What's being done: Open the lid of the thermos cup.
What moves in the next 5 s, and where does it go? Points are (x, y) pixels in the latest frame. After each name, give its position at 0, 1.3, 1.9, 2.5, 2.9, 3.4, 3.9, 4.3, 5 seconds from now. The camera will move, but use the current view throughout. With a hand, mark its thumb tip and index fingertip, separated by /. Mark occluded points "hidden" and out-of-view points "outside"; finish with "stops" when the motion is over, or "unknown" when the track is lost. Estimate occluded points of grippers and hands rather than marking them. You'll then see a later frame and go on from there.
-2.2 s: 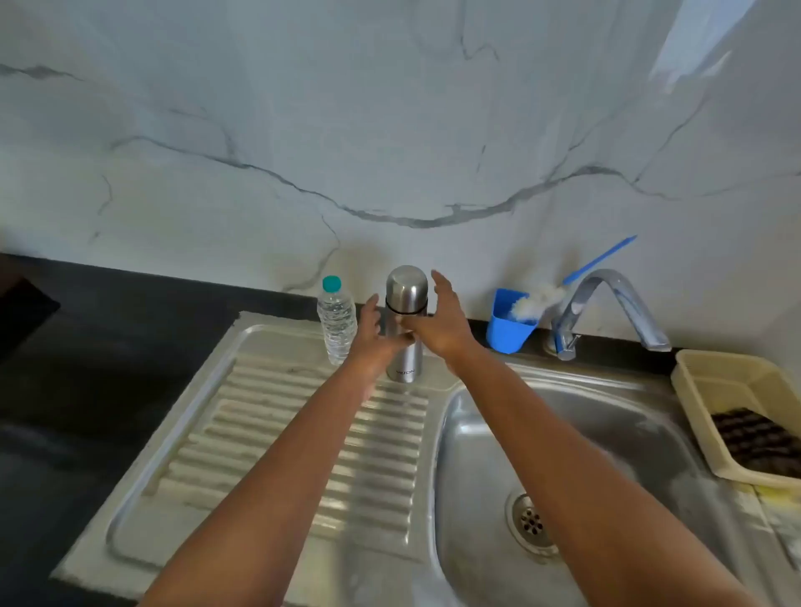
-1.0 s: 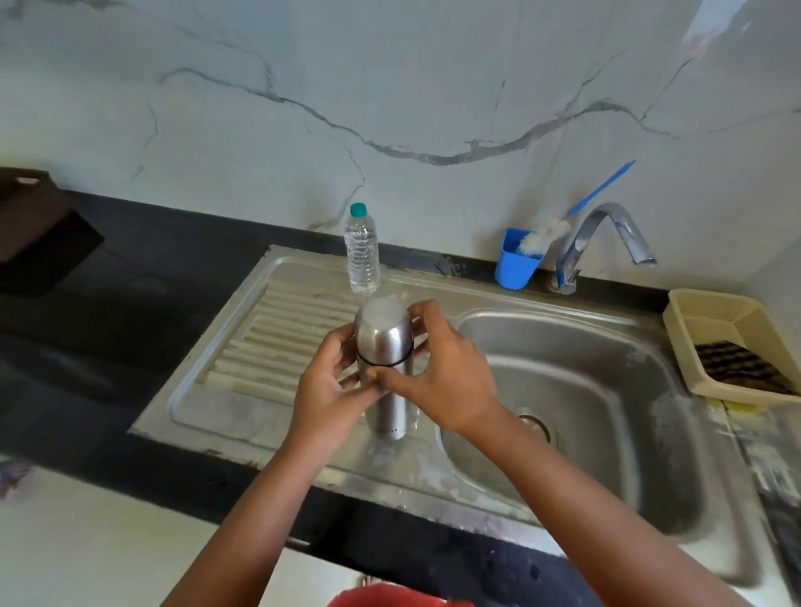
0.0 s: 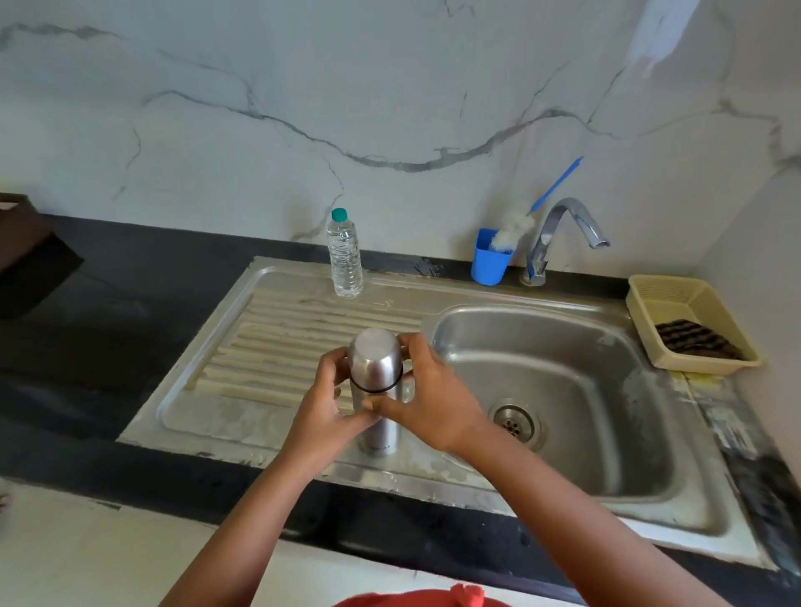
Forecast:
steel thermos cap: (374, 358) (375, 369) (375, 358) (363, 362) (364, 365) (363, 366) (361, 360) (375, 294) (395, 334)
left hand: (395, 408)/(362, 351) (411, 408)/(386, 376) (413, 400)/(383, 369) (401, 405)/(372, 373) (404, 407)/(374, 373) (395, 413)/(372, 377) (396, 412)/(375, 377) (402, 408)/(372, 373) (404, 406)/(371, 368)
right hand: (364, 401)/(392, 345) (383, 394)/(336, 344) (358, 382)/(353, 326) (355, 386)/(347, 325) (364, 381)/(327, 336) (359, 398)/(327, 324) (340, 384)/(342, 310) (362, 307)/(378, 255) (394, 341)/(395, 318)

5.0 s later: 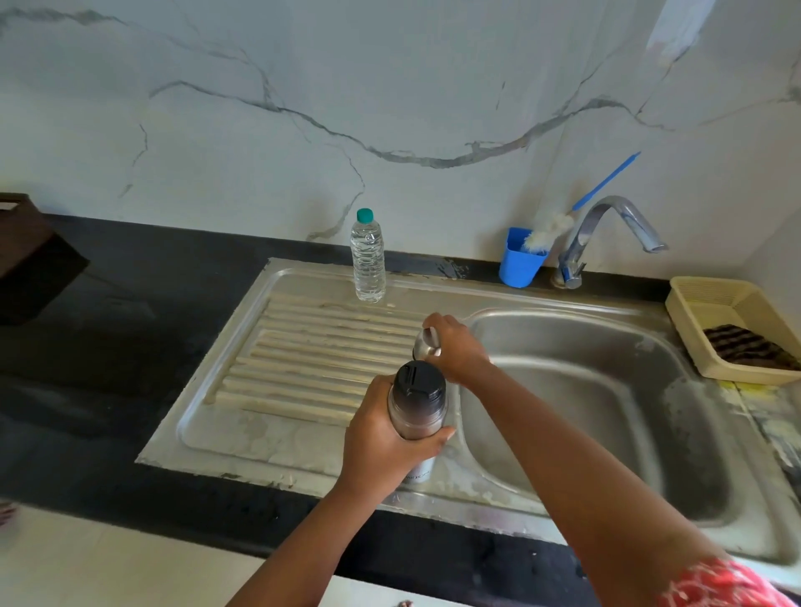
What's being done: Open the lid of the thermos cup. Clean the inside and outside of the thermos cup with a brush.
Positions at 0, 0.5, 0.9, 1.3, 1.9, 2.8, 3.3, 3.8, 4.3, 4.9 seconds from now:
black thermos stopper: (418, 384) (419, 386) (416, 379) (412, 383) (409, 385) (416, 384) (417, 383) (445, 315) hidden hidden
left hand: (453, 432)/(413, 388) (454, 433)/(413, 386) (449, 435)/(416, 394) (453, 433)/(430, 401) (445, 441)/(430, 400) (445, 440)/(426, 393) (450, 438)/(425, 392) (451, 437)/(423, 385) stops
right hand: (427, 352)/(427, 327) (429, 364)/(431, 330) (381, 390)/(421, 357) (389, 404)/(423, 376) (391, 401)/(407, 361) (395, 407)/(389, 349) (398, 403)/(395, 342) (432, 329)/(434, 279) (420, 392)/(423, 369) (435, 386)/(433, 364)

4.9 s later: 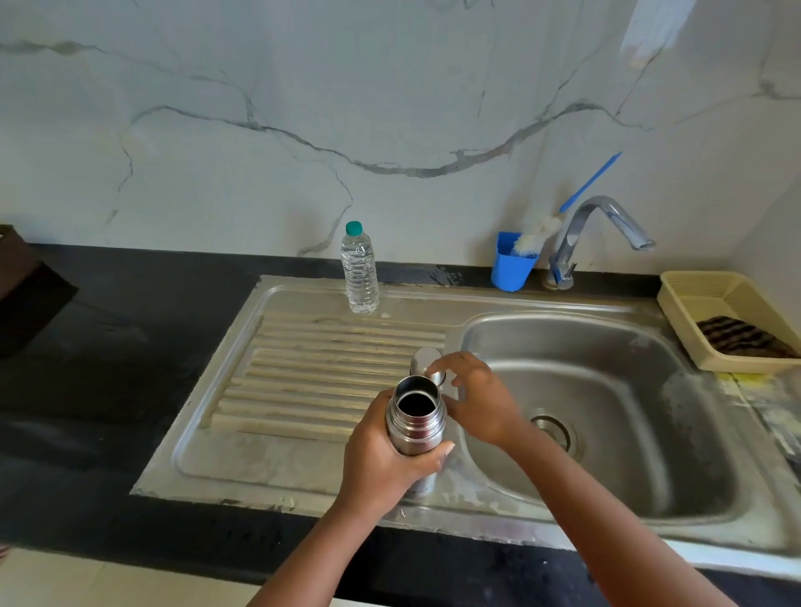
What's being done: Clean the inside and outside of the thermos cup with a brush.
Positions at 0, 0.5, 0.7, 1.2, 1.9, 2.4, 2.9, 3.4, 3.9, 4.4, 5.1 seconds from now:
steel thermos body: (417, 442) (415, 441) (414, 444) (492, 419) (553, 444) (550, 456) (542, 456) (540, 458) (558, 453) (567, 450) (573, 370)
left hand: (453, 449)/(419, 394) (448, 463)/(411, 406) (440, 486)/(413, 427) (496, 468)/(480, 404) (565, 460)/(542, 409) (568, 464)/(546, 424) (568, 461)/(541, 428) (571, 444)/(546, 426) (569, 407)/(561, 416) (575, 399)/(572, 419) (581, 393)/(551, 336)
right hand: (434, 397)/(431, 373) (403, 460)/(408, 385) (405, 459)/(415, 384) (502, 405)/(510, 370) (572, 400)/(572, 405) (573, 410)/(569, 418) (567, 407)/(560, 422) (569, 410)/(554, 441) (585, 409)/(560, 448) (591, 416)/(565, 452) (549, 350)/(572, 313)

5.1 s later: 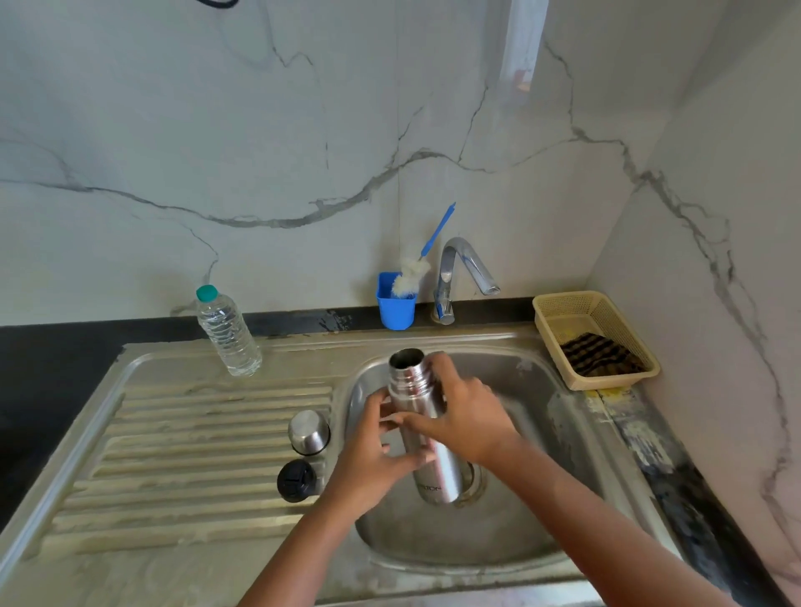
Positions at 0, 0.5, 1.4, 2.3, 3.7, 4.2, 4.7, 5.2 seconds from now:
steel thermos body: (425, 431) (388, 427) (389, 438) (385, 441) (387, 342) (413, 351) (387, 362) (396, 363)
blue and white bottle brush: (419, 262) (419, 262) (456, 275) (456, 328) (564, 391) (582, 418) (590, 399) (534, 413)
left hand: (436, 454)/(406, 395) (405, 441)/(372, 398) (407, 452)/(369, 404) (404, 458)/(357, 404) (401, 373)/(381, 316) (424, 383)/(407, 323) (399, 405)/(415, 345) (400, 410)/(426, 352)
right hand: (398, 415)/(422, 369) (428, 259)/(415, 233) (476, 282)/(471, 264) (476, 348)/(464, 329) (585, 421)/(572, 429) (606, 434)/(604, 455) (617, 396)/(610, 404) (568, 413)/(551, 415)

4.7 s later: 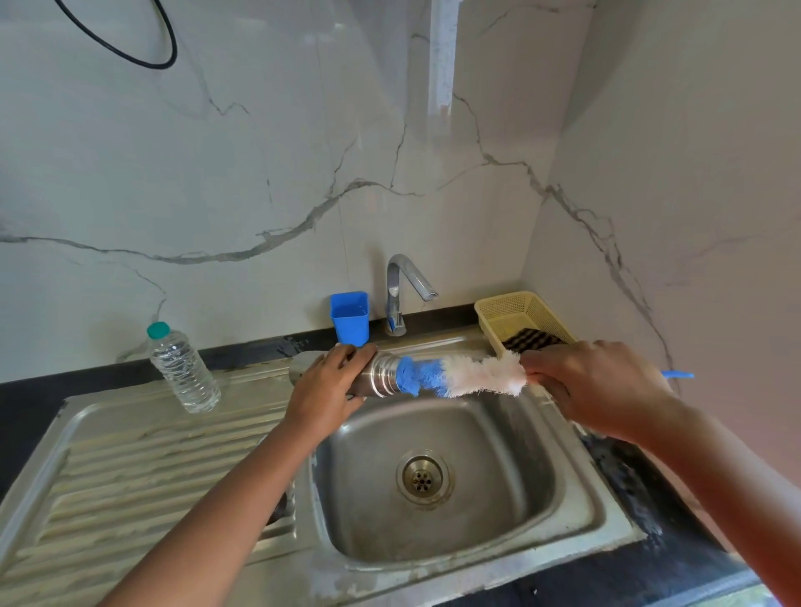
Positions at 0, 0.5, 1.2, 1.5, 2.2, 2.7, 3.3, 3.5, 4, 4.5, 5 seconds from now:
steel thermos body: (344, 373) (353, 373) (337, 371) (341, 387) (378, 401) (359, 406) (373, 414) (376, 415) (347, 414) stops
blue and white bottle brush: (516, 374) (475, 395) (455, 386) (457, 409) (457, 403) (450, 410) (455, 422) (455, 422) (446, 420) (436, 419) (437, 429)
left hand: (360, 413)/(368, 354) (361, 417)/(379, 359) (345, 415)/(363, 355) (349, 428)/(372, 367) (393, 435)/(408, 374) (370, 444)/(394, 383) (379, 459)/(404, 395) (384, 459)/(406, 396) (360, 457)/(385, 393) stops
right hand: (535, 368)/(532, 376) (502, 390)/(490, 395) (493, 395)/(475, 395) (468, 410)/(466, 424) (464, 417)/(460, 414) (476, 411)/(486, 415) (474, 424)/(489, 428) (456, 423)/(466, 421) (467, 424)/(479, 427) (450, 422)/(462, 422) (449, 431)/(462, 431)

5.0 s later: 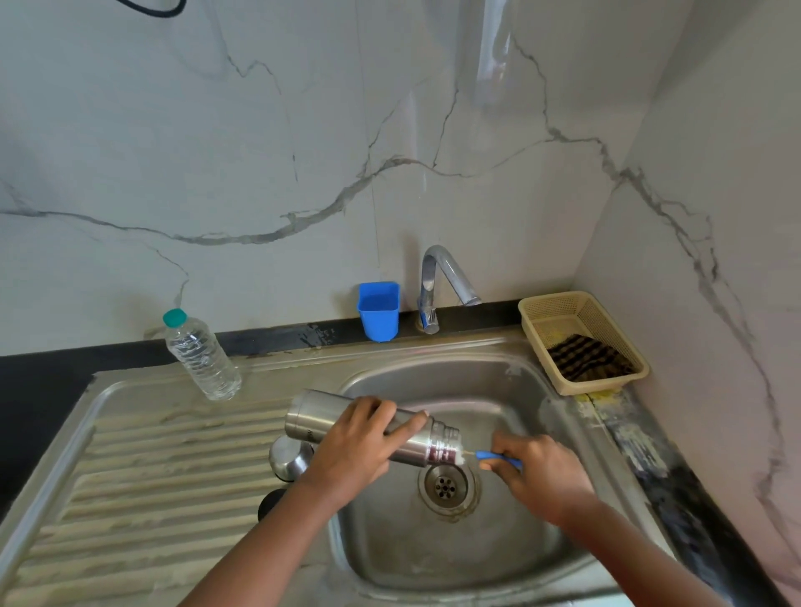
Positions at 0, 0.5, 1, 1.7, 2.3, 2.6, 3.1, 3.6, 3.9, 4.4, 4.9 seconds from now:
steel thermos body: (370, 431) (363, 430) (382, 437) (381, 436) (341, 415) (348, 412) (348, 411) (349, 406) (362, 371) (380, 437) (390, 457)
blue and white bottle brush: (468, 453) (467, 457) (476, 468) (476, 464) (510, 454) (525, 469) (538, 471) (549, 472) (572, 437) (535, 451) (432, 284)
left hand: (376, 472)/(414, 413) (365, 469)/(406, 413) (384, 470)/(430, 424) (382, 475)/(428, 420) (337, 448)/(390, 397) (342, 440)/(395, 392) (344, 453)/(394, 399) (353, 451)/(394, 383) (369, 412)/(365, 339) (397, 442)/(358, 402) (393, 453)/(318, 417)
right hand: (483, 459)/(497, 459) (489, 466)/(506, 470) (474, 471)/(490, 469) (474, 466)/(485, 462) (543, 465)/(557, 479) (561, 478)/(573, 496) (573, 479)/(589, 499) (592, 481)/(599, 496) (620, 475)/(619, 479) (562, 480)/(563, 492) (464, 297)/(447, 271)

